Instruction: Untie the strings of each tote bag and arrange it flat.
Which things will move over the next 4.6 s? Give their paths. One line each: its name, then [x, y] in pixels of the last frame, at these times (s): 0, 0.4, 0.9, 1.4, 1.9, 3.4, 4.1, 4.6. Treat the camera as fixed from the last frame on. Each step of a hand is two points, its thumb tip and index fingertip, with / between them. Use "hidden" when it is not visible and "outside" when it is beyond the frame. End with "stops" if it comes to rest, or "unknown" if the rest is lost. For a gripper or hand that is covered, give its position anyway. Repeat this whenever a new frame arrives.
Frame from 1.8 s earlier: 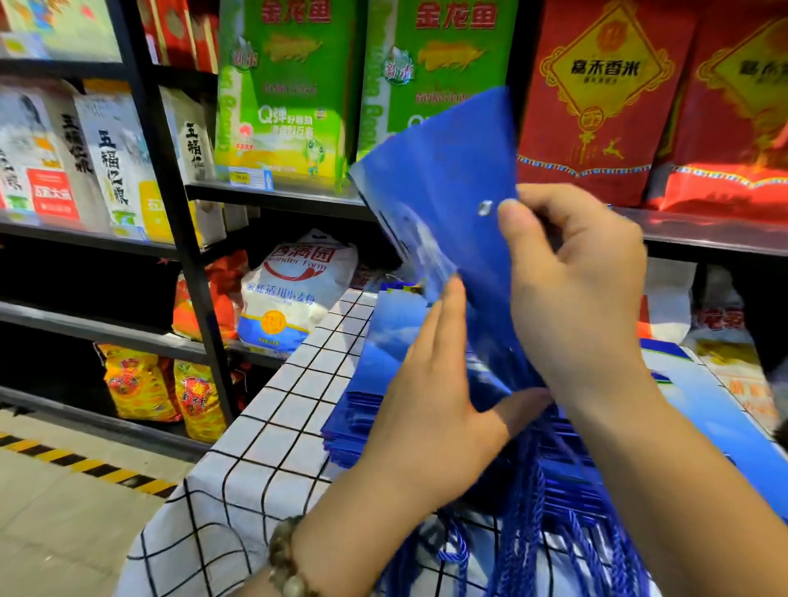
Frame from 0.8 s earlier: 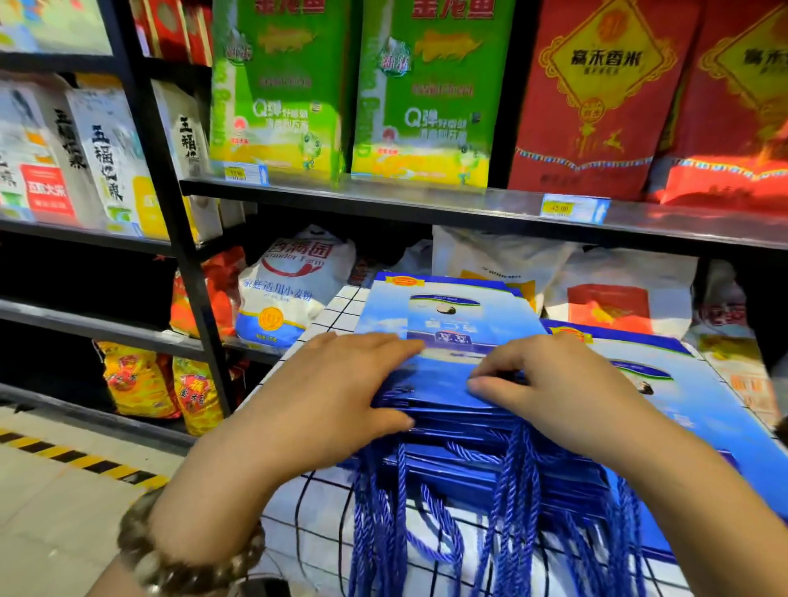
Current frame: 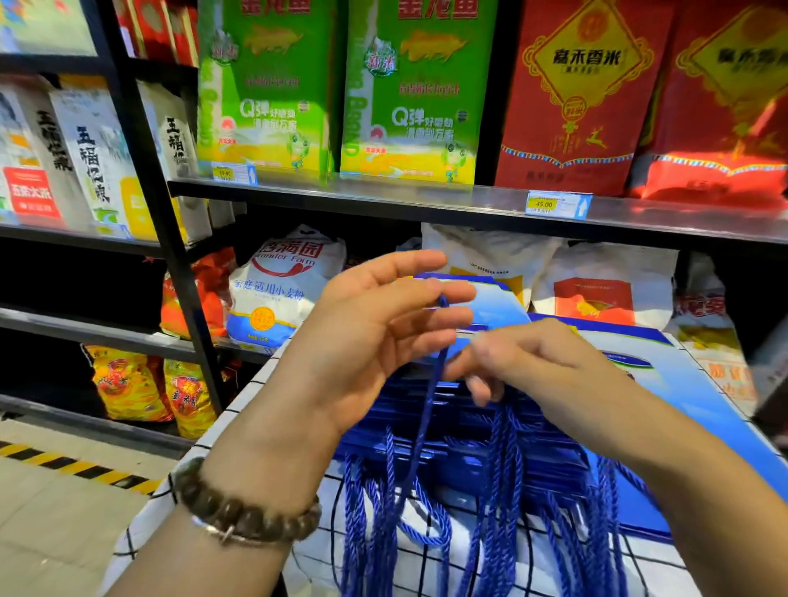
blue paper tote bag with rope handles: [490, 318] [461, 330] [482, 353] [491, 331] [449, 314] [441, 313] stops
left hand: [445, 286]/[455, 261] [447, 289]/[437, 254] [505, 287]/[491, 296] [489, 267]/[488, 270] [499, 370]/[493, 362] [503, 376]/[481, 395] [509, 385]/[489, 389] [532, 382]/[488, 368]
right hand: [452, 344]/[450, 391] [458, 299]/[477, 331] [485, 281]/[486, 317] [514, 335]/[520, 336] [513, 346]/[521, 348] [512, 344]/[490, 347] [510, 343]/[482, 329] [499, 349]/[520, 369]

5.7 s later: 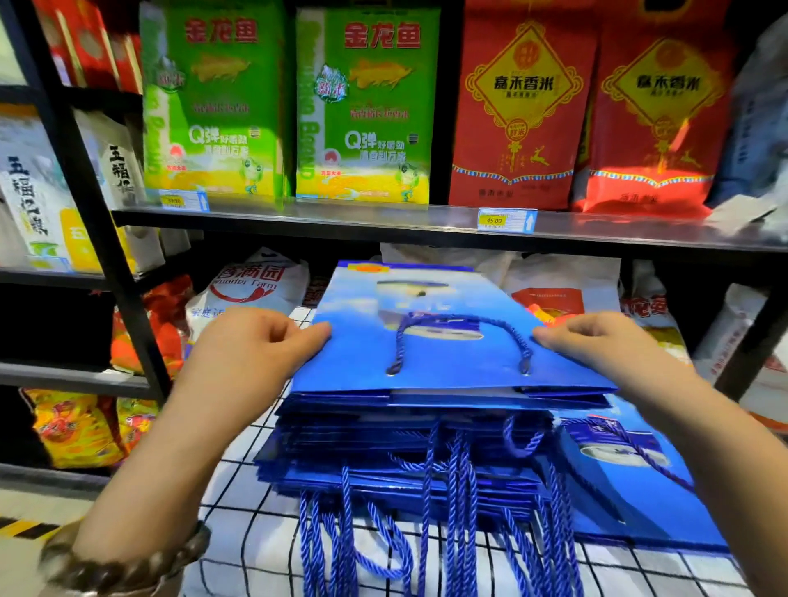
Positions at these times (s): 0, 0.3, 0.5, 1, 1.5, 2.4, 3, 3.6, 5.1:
blue paper tote bag with rope handles: [433, 322] [618, 324] [678, 372] [617, 404] [592, 407] [581, 402] stops
blue paper tote bag with rope handles: hidden [401, 354] [401, 354] [401, 354] [401, 354] [401, 354] [388, 350] [424, 362] [363, 370]
left hand: [331, 320]/[283, 370] [528, 328]/[469, 364] [607, 375]/[562, 387] [636, 527]/[624, 491] [638, 586]/[614, 559] outside [447, 466]/[397, 474] [397, 345]/[383, 376] [353, 365]/[344, 381]
right hand: [519, 335]/[554, 365] [741, 332]/[738, 367] outside [695, 444]/[722, 476] [608, 414]/[620, 375] [587, 407]/[582, 376] [410, 414]/[390, 399] [443, 325]/[443, 332] [334, 351]/[335, 366]

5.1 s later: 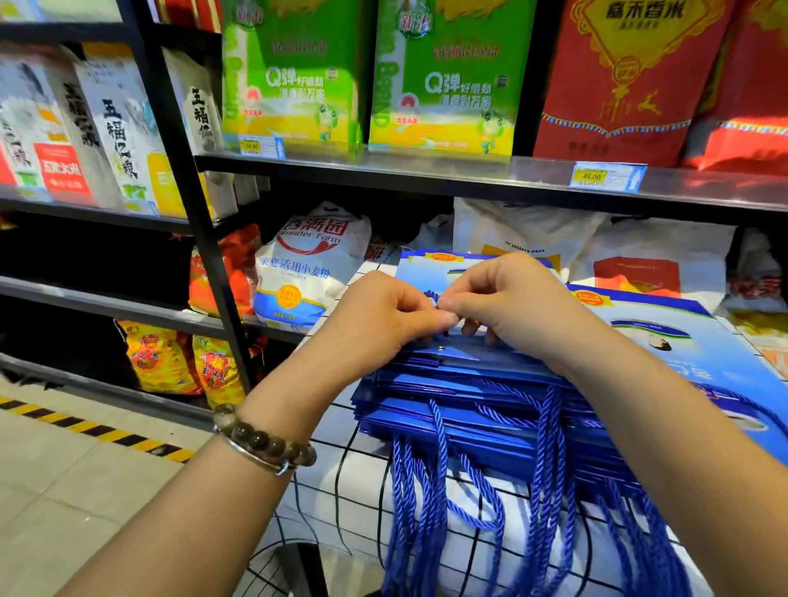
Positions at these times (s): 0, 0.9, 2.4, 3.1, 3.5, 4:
blue paper tote bag with rope handles: [449, 326] [462, 316] [477, 309] [488, 316] stops
left hand: [455, 317]/[447, 333] [423, 347]/[422, 337] [431, 318]/[430, 328] [485, 340]/[479, 337] [469, 356]/[479, 345] [464, 298]/[479, 288]
right hand: [436, 301]/[437, 317] [434, 315]/[448, 338] [467, 349]/[453, 350] [465, 370]/[462, 364] [465, 381]/[483, 377] [444, 376]/[451, 347]

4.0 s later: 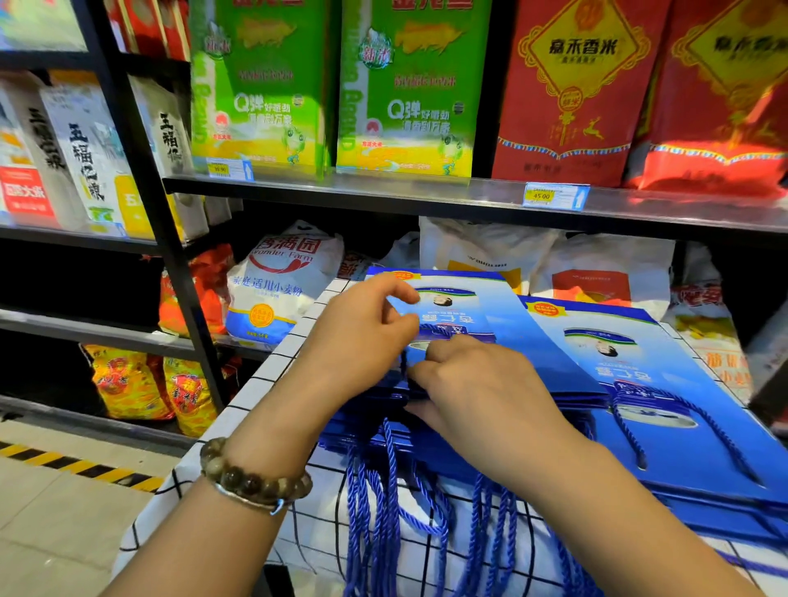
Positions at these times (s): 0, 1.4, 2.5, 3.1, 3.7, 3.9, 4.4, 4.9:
blue paper tote bag with rope handles: [446, 330] [439, 327] [473, 335] [470, 329] [449, 323] [450, 323] [445, 317] [443, 318]
left hand: [411, 314]/[422, 304] [393, 389]/[401, 322] [479, 300]/[483, 290] [500, 332]/[497, 340] [484, 376]/[477, 350] [486, 370]/[480, 361] [444, 350]/[472, 348] [504, 342]/[482, 342]
right hand: [389, 388]/[399, 361] [448, 375]/[443, 343] [503, 267]/[500, 289] [496, 254]/[494, 282] [486, 346]/[498, 357] [490, 340]/[504, 355] [496, 350]/[486, 363] [492, 352]/[479, 357]

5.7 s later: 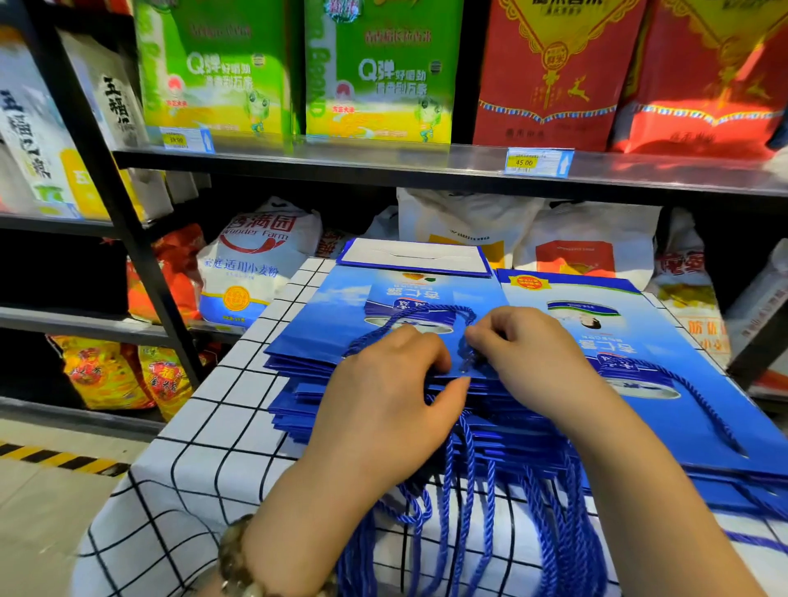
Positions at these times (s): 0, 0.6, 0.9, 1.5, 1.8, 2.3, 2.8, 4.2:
blue paper tote bag with rope handles: [406, 308] [417, 301] [419, 306] [423, 289] [439, 253] [549, 304] [633, 343] [605, 349]
left hand: [466, 374]/[450, 371] [321, 305]/[277, 352] [325, 316]/[288, 341] [323, 297]/[278, 333] [324, 250]/[291, 292] unknown
right hand: [462, 319]/[472, 347] [504, 322]/[577, 341] [511, 335]/[545, 351] [532, 298]/[531, 318] [554, 268]/[554, 286] unknown

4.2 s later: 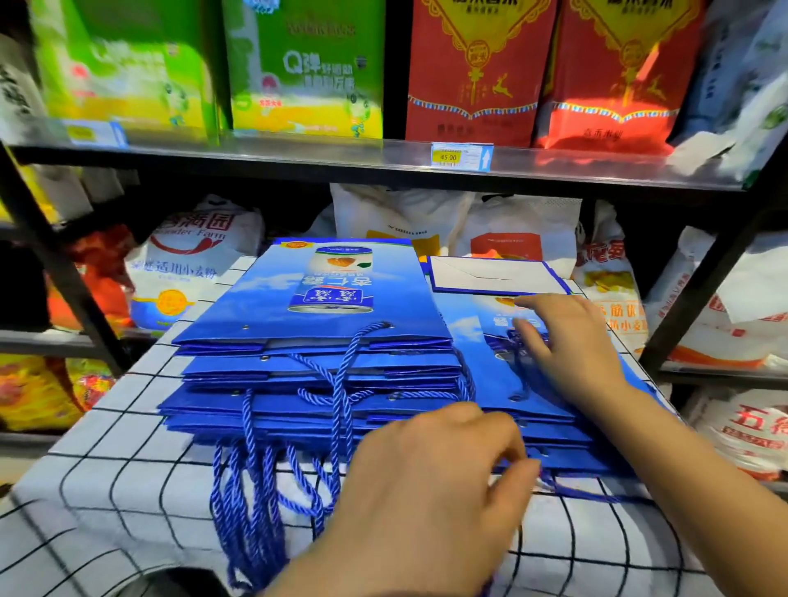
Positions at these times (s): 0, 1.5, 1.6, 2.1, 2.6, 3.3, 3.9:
blue paper tote bag with rope handles: [517, 335] [437, 333] stops
blue paper tote bag with almond can print: [330, 293] [267, 296] [274, 289] [286, 288] [286, 283] [300, 285] [298, 288]
left hand: [555, 476]/[530, 442] [238, 195]/[252, 217] [252, 250]/[252, 259] [237, 324]/[241, 308] [220, 314]/[229, 310] [241, 313]/[239, 294] [253, 327]/[231, 343]
right hand: [515, 313]/[514, 297] [255, 302]/[274, 314] [269, 299]/[274, 300] [257, 308]/[239, 307] [250, 309]/[227, 310] [249, 319]/[222, 298] [290, 335]/[282, 336]

